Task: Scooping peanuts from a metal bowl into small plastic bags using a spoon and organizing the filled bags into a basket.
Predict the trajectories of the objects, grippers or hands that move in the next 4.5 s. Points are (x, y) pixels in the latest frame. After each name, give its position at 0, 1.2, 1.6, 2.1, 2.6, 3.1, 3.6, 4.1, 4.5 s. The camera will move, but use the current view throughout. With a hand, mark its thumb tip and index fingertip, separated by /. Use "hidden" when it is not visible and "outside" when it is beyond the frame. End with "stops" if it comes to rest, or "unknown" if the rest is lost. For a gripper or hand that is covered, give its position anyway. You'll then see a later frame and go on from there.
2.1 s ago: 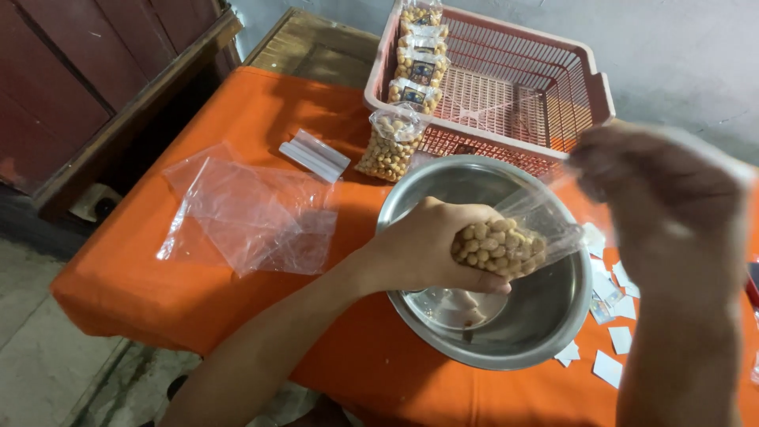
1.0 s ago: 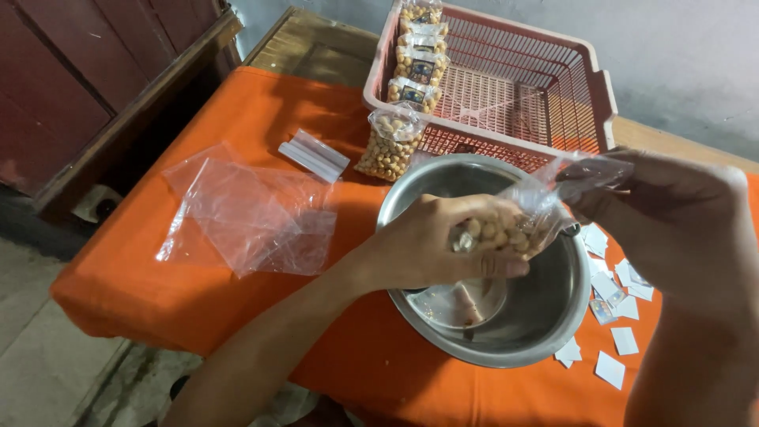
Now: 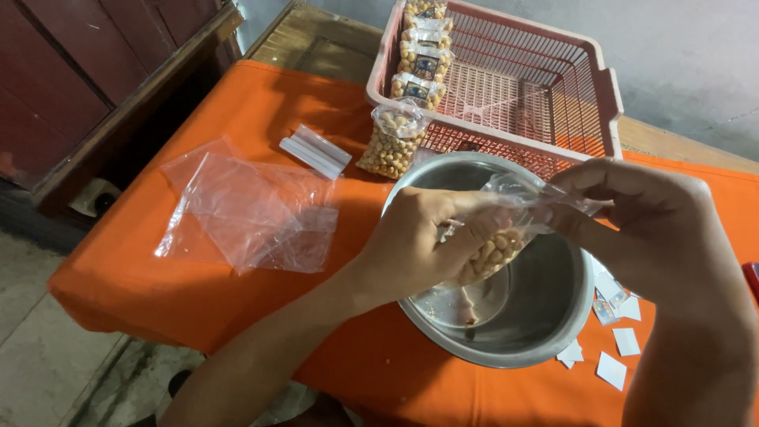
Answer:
small clear bag of peanuts: (489, 246) (480, 259) (472, 258) (466, 257) (467, 249) (472, 257) (474, 260) (476, 262) (471, 273)
left hand: (500, 220)/(515, 209) (499, 247)/(498, 214) (490, 237)/(495, 222) (467, 241)/(495, 231) (475, 268)/(498, 192) (457, 247)/(485, 206) (453, 239)/(470, 204) (462, 243)/(470, 216) (459, 239)/(472, 245)
right hand: (544, 215)/(551, 201) (535, 239)/(530, 229) (517, 291)/(535, 283) (489, 263)/(490, 254) (490, 237)/(486, 234) (486, 249)/(484, 237) (488, 248)/(485, 234) (497, 236)/(481, 243) (521, 259)/(496, 257)

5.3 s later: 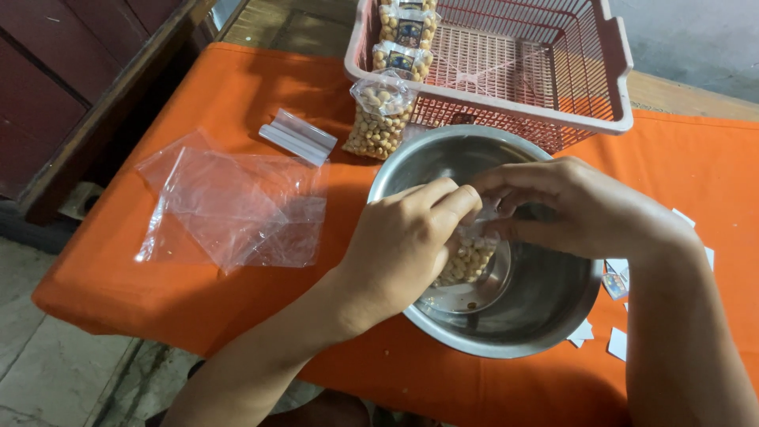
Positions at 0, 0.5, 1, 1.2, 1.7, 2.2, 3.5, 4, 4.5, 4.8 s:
small clear bag of peanuts: (466, 255) (466, 256) (461, 265) (461, 267) (453, 283) (452, 290) (458, 275) stops
left hand: (435, 227)/(464, 216) (463, 237)/(457, 212) (445, 234)/(464, 213) (461, 254)/(468, 222) (438, 245)/(455, 239) (448, 249)/(457, 234) (458, 268)/(461, 243) stops
right hand: (491, 235)/(465, 198) (488, 231)/(471, 208) (477, 240)/(474, 220) (484, 236)/(493, 234) (465, 252)/(476, 258) (472, 285)/(448, 271) (653, 246)/(650, 224) (668, 237)/(667, 237) (750, 343)/(756, 333) outside

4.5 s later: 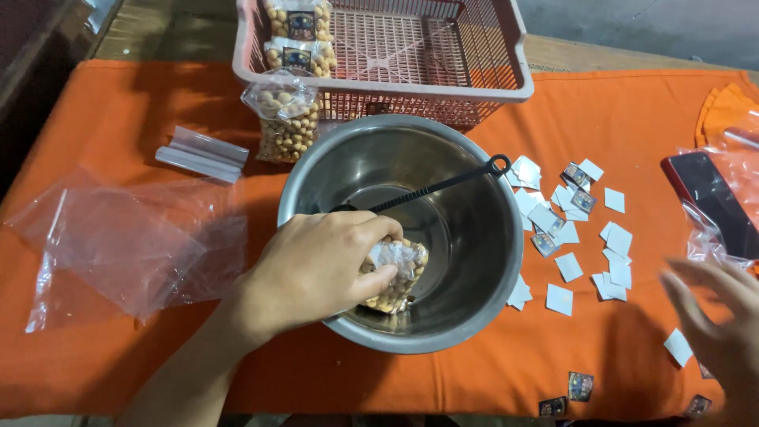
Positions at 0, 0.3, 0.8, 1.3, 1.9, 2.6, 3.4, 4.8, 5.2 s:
small clear bag of peanuts: (394, 274) (396, 275) (395, 278) (385, 286) (370, 292) (362, 294) (351, 309) (340, 305) (412, 100)
small dark printed label: (706, 370) (706, 370) (706, 361) (604, 332) (384, 270) (375, 274) hidden (372, 294) (448, 97)
left hand: (391, 267)/(395, 241) (395, 267)/(397, 242) (395, 270)/(399, 240) (388, 268)/(395, 256) (378, 269)/(389, 249) (381, 272)/(383, 255) (377, 271)/(381, 259) (292, 170)/(276, 154) (296, 150)/(250, 112)
right hand: (667, 278)/(671, 267) (729, 379)/(735, 360) (713, 363)/(711, 356) unknown

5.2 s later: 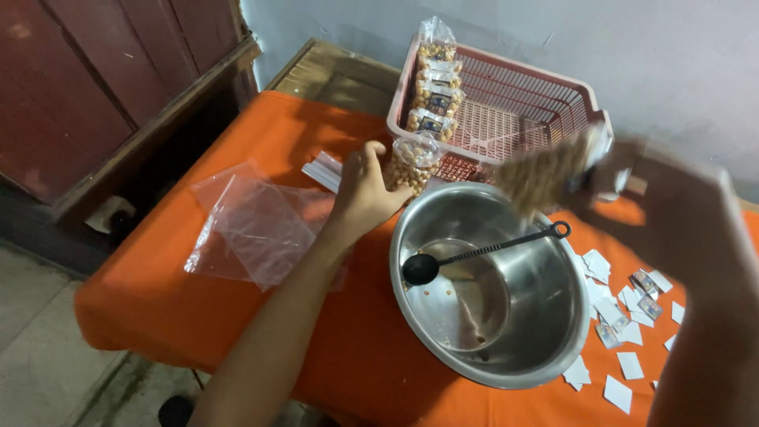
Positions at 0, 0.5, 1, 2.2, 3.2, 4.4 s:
small clear bag of peanuts: (548, 176) (491, 94) (481, 91) (497, 94) stops
small clear bag of peanuts: (410, 167) (411, 170) (415, 171) (517, 282) (533, 343) (512, 356)
small dark printed label: (579, 180) (502, 86) (489, 83) (506, 84) stops
left hand: (412, 190)/(385, 154) (419, 201)/(393, 153) (422, 201)/(398, 156) (529, 329)/(524, 236) (591, 410)/(546, 343) (483, 364)/(538, 306)
right hand: (567, 213)/(589, 191) (503, 99)/(499, 93) (496, 101)/(475, 74) (542, 260)/(525, 223) (646, 300)/(603, 248) (493, 402)/(526, 344)

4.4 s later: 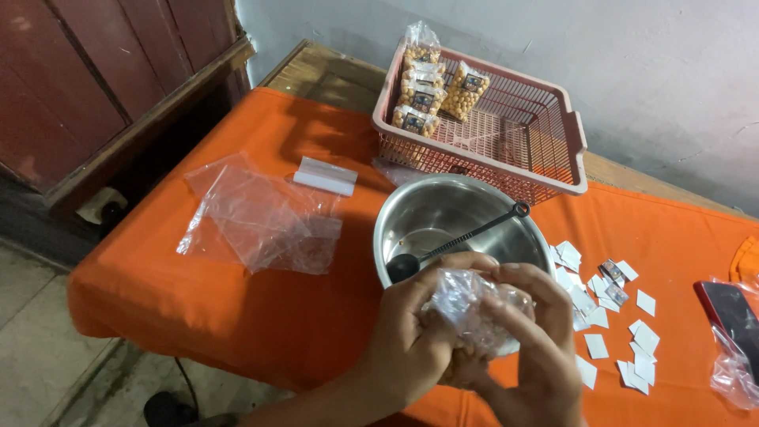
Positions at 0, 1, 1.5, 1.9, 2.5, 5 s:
small clear bag of peanuts: (474, 318) (521, 326) (510, 322) (498, 319) (499, 324) (492, 314)
left hand: (449, 326)/(497, 273) (508, 370)/(540, 354) (507, 344)/(487, 291) (491, 349)/(493, 276) (483, 360)/(494, 281) (489, 345)/(481, 274)
right hand: (458, 359)/(486, 305) (492, 354)/(515, 302) (494, 356)/(521, 291) (491, 359)/(521, 289) (512, 358)/(519, 294) unknown

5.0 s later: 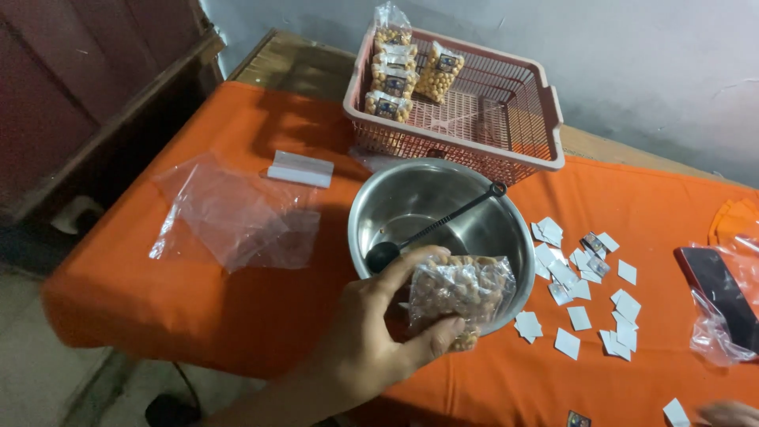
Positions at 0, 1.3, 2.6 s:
left hand: (457, 327)/(448, 257) (453, 323)/(476, 288) (429, 324)/(439, 239)

